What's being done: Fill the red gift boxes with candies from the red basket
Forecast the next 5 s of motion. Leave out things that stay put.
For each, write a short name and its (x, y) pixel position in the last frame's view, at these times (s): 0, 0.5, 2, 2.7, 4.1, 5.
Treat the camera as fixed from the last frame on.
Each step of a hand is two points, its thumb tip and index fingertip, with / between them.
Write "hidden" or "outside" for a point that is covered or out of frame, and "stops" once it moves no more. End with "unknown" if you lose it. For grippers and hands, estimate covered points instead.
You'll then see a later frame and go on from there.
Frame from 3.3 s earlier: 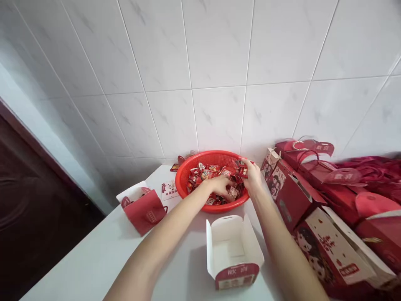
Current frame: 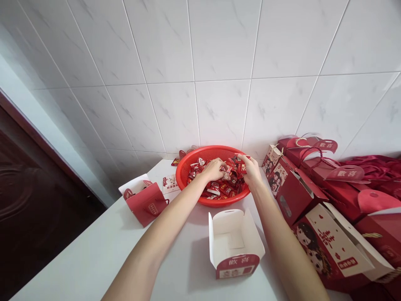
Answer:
left hand: (222, 174)/(228, 171) (235, 194)/(240, 195) (222, 168)/(227, 160) (227, 182)/(229, 176) (224, 193)/(231, 194) (226, 157)/(225, 152)
right hand: (236, 155)/(238, 155) (238, 155)/(238, 154) (238, 154)/(239, 155) (238, 155)/(241, 156) (236, 155)/(238, 155) (226, 159)/(229, 161)

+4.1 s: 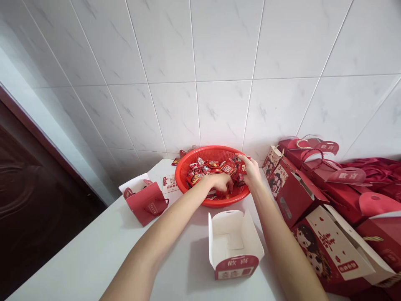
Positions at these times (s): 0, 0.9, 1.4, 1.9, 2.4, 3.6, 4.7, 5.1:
handful of red wrapped candies: (240, 166) (238, 167) (238, 166) (238, 163) (239, 160) (239, 159) (241, 155) (241, 156)
orange-red wrapped candy: hidden (227, 158) (229, 159) (229, 158) (228, 157) (228, 156) (223, 162) (223, 165)
left hand: (223, 193)/(231, 194) (226, 158)/(225, 153) (225, 157)/(225, 152) (228, 156)/(224, 159) (228, 154)/(220, 162) (230, 150)/(221, 159) (216, 153)/(212, 174) (217, 156)/(211, 174)
right hand: (237, 155)/(238, 155) (227, 159)/(229, 161) (226, 161)/(230, 161) (227, 160)/(232, 160) (231, 155)/(232, 155) (230, 156)/(232, 157) (227, 162)/(229, 163) (228, 166)/(232, 164)

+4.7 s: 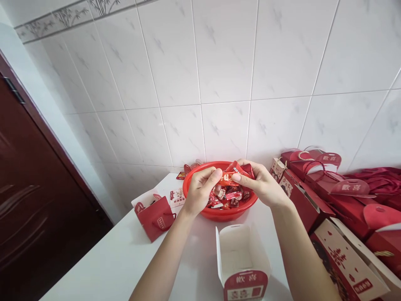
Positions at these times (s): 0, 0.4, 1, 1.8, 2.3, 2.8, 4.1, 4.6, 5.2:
left hand: (222, 169)/(218, 188) (222, 172)/(218, 188) (223, 173)/(219, 189) (222, 174)/(214, 190) (223, 175)/(214, 191) (223, 174)/(214, 191) (226, 178)/(226, 178) (223, 178)/(223, 179) (225, 179)/(225, 182)

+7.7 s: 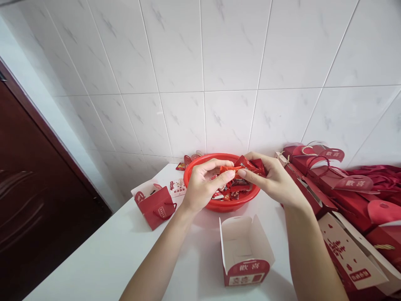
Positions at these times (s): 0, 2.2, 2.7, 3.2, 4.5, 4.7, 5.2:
red gift box with rounded printed flap: (246, 253) (239, 239) (239, 237) (231, 244) (249, 258) stops
handful of red wrapped candies: (251, 166) (246, 184) (233, 239) (233, 239) hidden hidden hidden
left hand: (236, 172)/(235, 167) (222, 222)/(228, 216) (222, 228)/(224, 218) (214, 234)/(209, 227) (253, 242)/(242, 244) (249, 245)/(245, 241) (250, 248)/(246, 239)
right hand: (239, 169)/(239, 172) (232, 193)/(240, 199) (232, 195)/(234, 197) (243, 239)/(239, 233) (252, 247)/(258, 223) (253, 250)/(256, 225) (252, 251)/(250, 243)

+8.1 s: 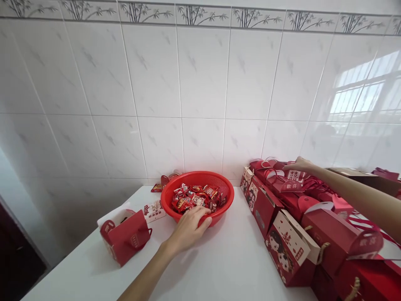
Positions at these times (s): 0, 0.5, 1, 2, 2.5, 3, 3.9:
red gift box with cord handles: (125, 235) (125, 235) (125, 235) (173, 250) (189, 267) (195, 266) (200, 263)
left hand: (211, 215)/(212, 215) (210, 217)/(212, 215) (192, 205)/(197, 197) (149, 255)/(171, 229) (161, 272)/(179, 237) (183, 257)/(179, 244) (199, 223)/(204, 210)

